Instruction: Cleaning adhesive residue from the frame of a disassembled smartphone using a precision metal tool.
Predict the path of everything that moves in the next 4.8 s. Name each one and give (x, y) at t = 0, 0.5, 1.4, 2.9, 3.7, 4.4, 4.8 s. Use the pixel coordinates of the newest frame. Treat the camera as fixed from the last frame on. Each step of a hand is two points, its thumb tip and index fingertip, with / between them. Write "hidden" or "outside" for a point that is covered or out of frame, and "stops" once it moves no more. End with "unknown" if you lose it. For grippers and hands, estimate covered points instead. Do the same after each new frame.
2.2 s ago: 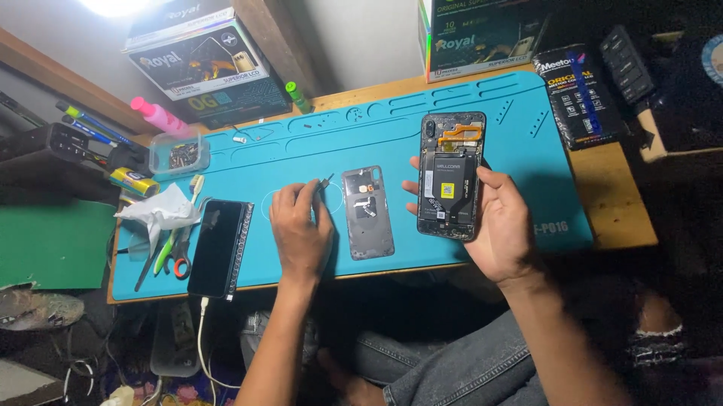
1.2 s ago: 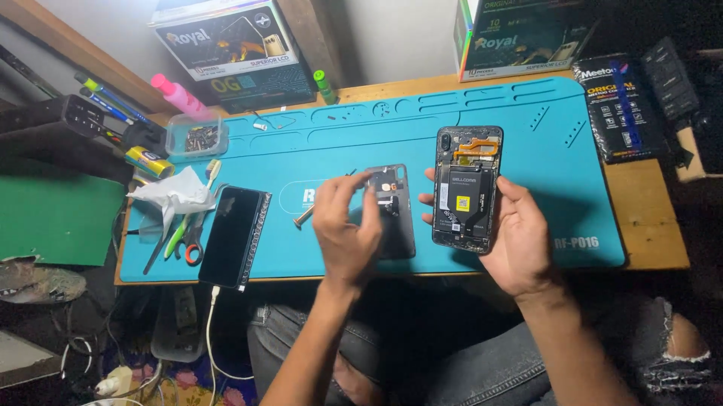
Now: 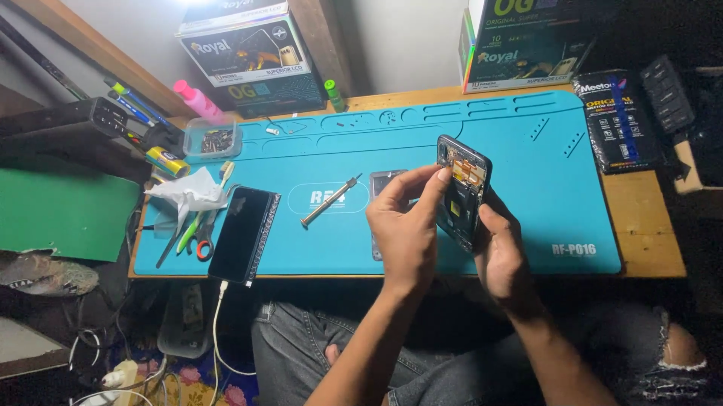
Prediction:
smartphone frame with exposed battery: (462, 194) (466, 193) (479, 189) (474, 190) (463, 179) (491, 188) (492, 199)
left hand: (453, 171)/(444, 164) (435, 179)/(428, 175) (454, 253)/(454, 241) (440, 227)/(445, 214) (437, 221)/(439, 206) (472, 227)/(476, 202) (458, 218)/(458, 190)
right hand: (478, 194)/(455, 171) (494, 183)/(454, 168) (513, 182)/(461, 160) (498, 191)/(483, 157) (492, 183)/(486, 155) (489, 187)/(469, 180) (472, 183)/(468, 161)

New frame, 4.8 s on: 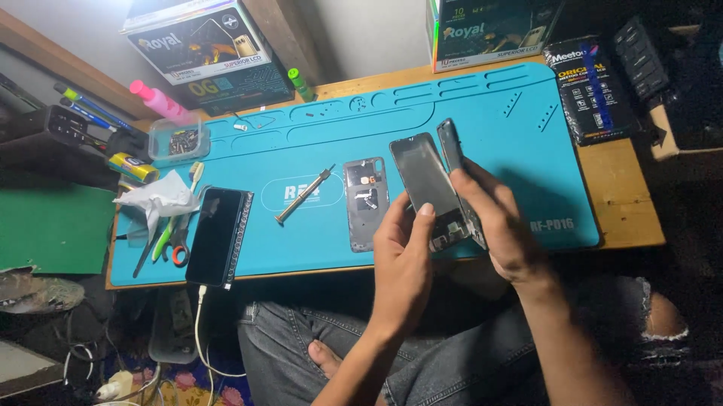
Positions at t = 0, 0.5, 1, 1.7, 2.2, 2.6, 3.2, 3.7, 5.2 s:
smartphone frame with exposed battery: (461, 183) (474, 167) (504, 151) (509, 155) (476, 168) (471, 177) (466, 158) (476, 154) (478, 151)
precision metal blade tool: (306, 194) (306, 194) (306, 194) (311, 184) (309, 188) (310, 190) (309, 194) (430, 241) (415, 240)
phone LCD display panel: (427, 189) (375, 191) (426, 186) (432, 184) stops
left hand: (428, 205)/(428, 176) (364, 206)/(369, 185) (418, 203)/(424, 173) (326, 191)/(321, 174) (309, 203)/(312, 181) (307, 207)/(313, 183) (304, 195)/(305, 179) (431, 248)/(440, 236) (419, 241)/(424, 233)
right hand: (437, 167)/(436, 145) (506, 141)/(434, 146) (546, 128)/(460, 127) (541, 138)/(469, 130) (507, 159)/(449, 147) (480, 163)/(453, 148) (513, 139)/(446, 133) (514, 145)/(456, 129) (514, 141)/(457, 128)

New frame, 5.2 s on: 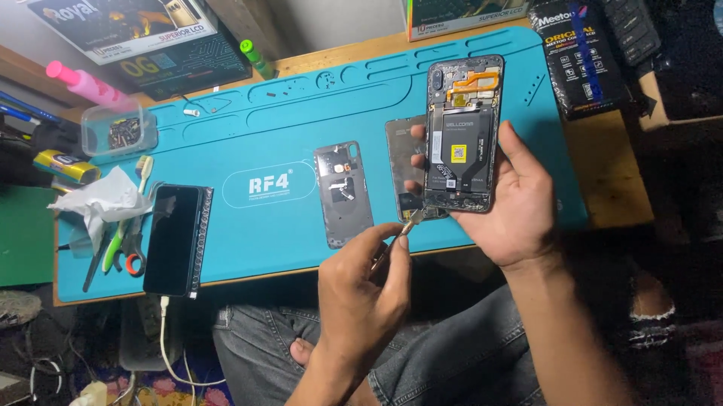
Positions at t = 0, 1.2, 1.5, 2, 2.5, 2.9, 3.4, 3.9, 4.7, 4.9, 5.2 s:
smartphone frame with exposed battery: (463, 135) (452, 143) (461, 140) (469, 137) (470, 135) (475, 136) (480, 136) (482, 127) (473, 130) stops
precision metal blade tool: (398, 237) (397, 222) (406, 213) (410, 209) (409, 209) (408, 211) (420, 207) (367, 209) (324, 202) (353, 212) (397, 224)
left hand: (402, 242)/(406, 231) (412, 227)/(396, 219) (406, 228)/(403, 212) (411, 218)/(402, 217) (408, 217)/(399, 216) (418, 222)/(401, 219) (415, 214)/(401, 230) (371, 223)/(374, 185) (331, 209)/(322, 201) (351, 226)/(357, 203) (403, 225)/(400, 217)
right hand: (504, 123)/(439, 109) (494, 142)/(427, 121) (504, 142)/(435, 117) (510, 140)/(444, 113) (509, 141)/(444, 112) (516, 142)/(447, 111) (522, 140)/(451, 111) (522, 131)/(457, 100) (512, 129)/(451, 102) (517, 127)/(452, 102) (520, 129)/(452, 101)

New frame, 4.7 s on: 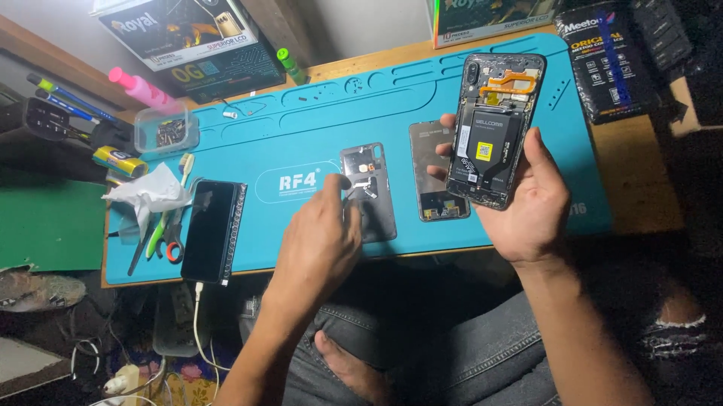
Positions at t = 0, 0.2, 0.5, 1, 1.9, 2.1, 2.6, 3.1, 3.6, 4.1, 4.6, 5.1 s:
smartphone frame with exposed battery: (494, 130) (497, 131) (497, 132) (489, 134) (482, 140) (483, 139) (482, 137) (494, 131) (507, 127) (510, 128) (481, 137) (482, 137)
precision metal blade tool: (349, 197) (376, 206) (417, 218) (409, 222) (426, 202) (429, 201) (428, 198) (423, 205) (449, 221) (450, 220) (441, 218) (453, 207)
left hand: (355, 204)/(347, 197) (374, 220)/(381, 198) (423, 219)/(421, 212) (421, 218)/(423, 209) (425, 206)/(410, 224) (428, 206)/(409, 234) (424, 205)/(413, 214) (428, 209)/(419, 210) (463, 215)/(455, 221) (464, 214)/(457, 222) (461, 225)/(448, 208) (453, 216)/(436, 225)
right hand: (532, 129)/(473, 104) (537, 127)/(474, 104) (540, 128)/(474, 103) (531, 134)/(459, 111) (521, 144)/(453, 120) (521, 142)/(455, 118) (518, 143)/(456, 116) (532, 135)/(472, 107) (547, 131)/(482, 103) (551, 132)/(482, 103) (520, 147)/(459, 120) (517, 147)/(460, 118)

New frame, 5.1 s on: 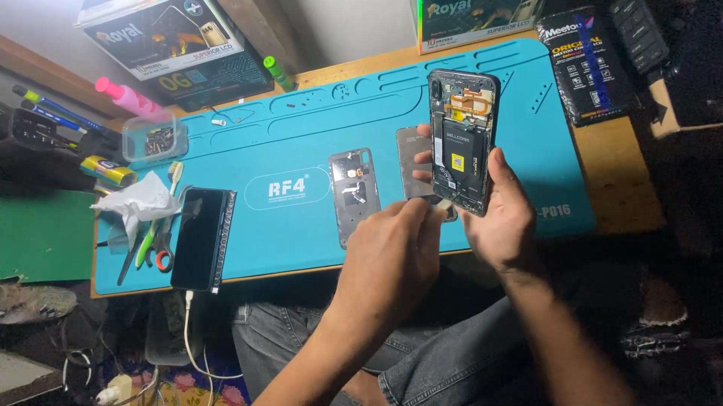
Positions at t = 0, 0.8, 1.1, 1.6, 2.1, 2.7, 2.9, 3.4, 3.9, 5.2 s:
smartphone frame with exposed battery: (463, 142) (473, 140) (473, 140) (462, 142) (460, 140) (467, 140) (465, 139) (480, 135) (472, 137) (462, 140)
precision metal blade tool: (437, 211) (432, 226) (436, 224) (428, 217) (426, 216) (439, 207) (445, 206) (349, 201) (361, 208) (462, 217)
left hand: (437, 220)/(421, 229) (445, 222)/(429, 236) (450, 231)/(432, 224) (433, 226)/(425, 220) (432, 223)/(415, 228) (444, 213)/(441, 203) (446, 211)/(442, 203) (354, 207)/(351, 202) (358, 221)/(368, 190) (458, 228)/(442, 243)
right hand: (496, 152)/(442, 124) (511, 150)/(450, 120) (512, 149)/(450, 119) (496, 151)/(439, 125) (490, 147)/(438, 122) (502, 146)/(439, 121) (504, 148)/(438, 123) (512, 139)/(463, 109) (505, 139)/(455, 109) (499, 147)/(440, 125)

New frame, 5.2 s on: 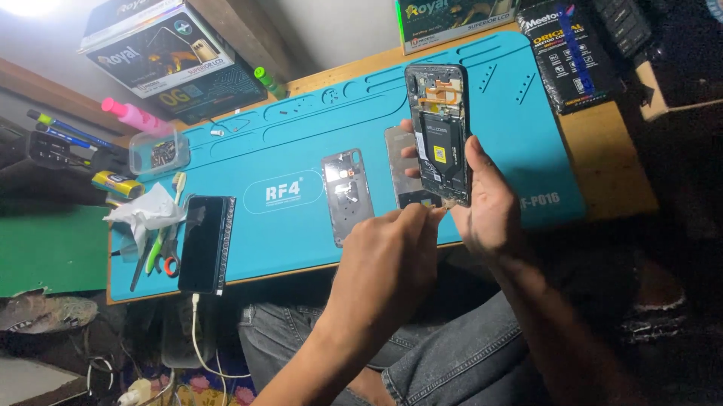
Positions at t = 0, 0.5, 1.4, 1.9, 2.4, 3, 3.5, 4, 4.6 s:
smartphone frame with exposed battery: (439, 134) (441, 135) (440, 133) (442, 134) (441, 136) (449, 131) (448, 131) (456, 127) (462, 125)
precision metal blade tool: (443, 209) (441, 210) (426, 220) (436, 211) (437, 213) (389, 227) (329, 216) (375, 225) (428, 229)
left hand: (438, 219)/(425, 234) (442, 219)/(427, 237) (434, 226)/(424, 225) (432, 219)/(419, 230) (438, 222)/(416, 237) (401, 227)/(407, 191) (335, 217)/(330, 222) (387, 224)/(387, 214) (433, 233)/(434, 227)
right hand: (474, 138)/(420, 121) (476, 139)/(425, 115) (473, 140)/(424, 117) (471, 140)/(422, 120) (475, 140)/(424, 117) (480, 134)/(428, 116) (475, 132)/(430, 110) (492, 126)/(434, 107) (500, 124)/(438, 105)

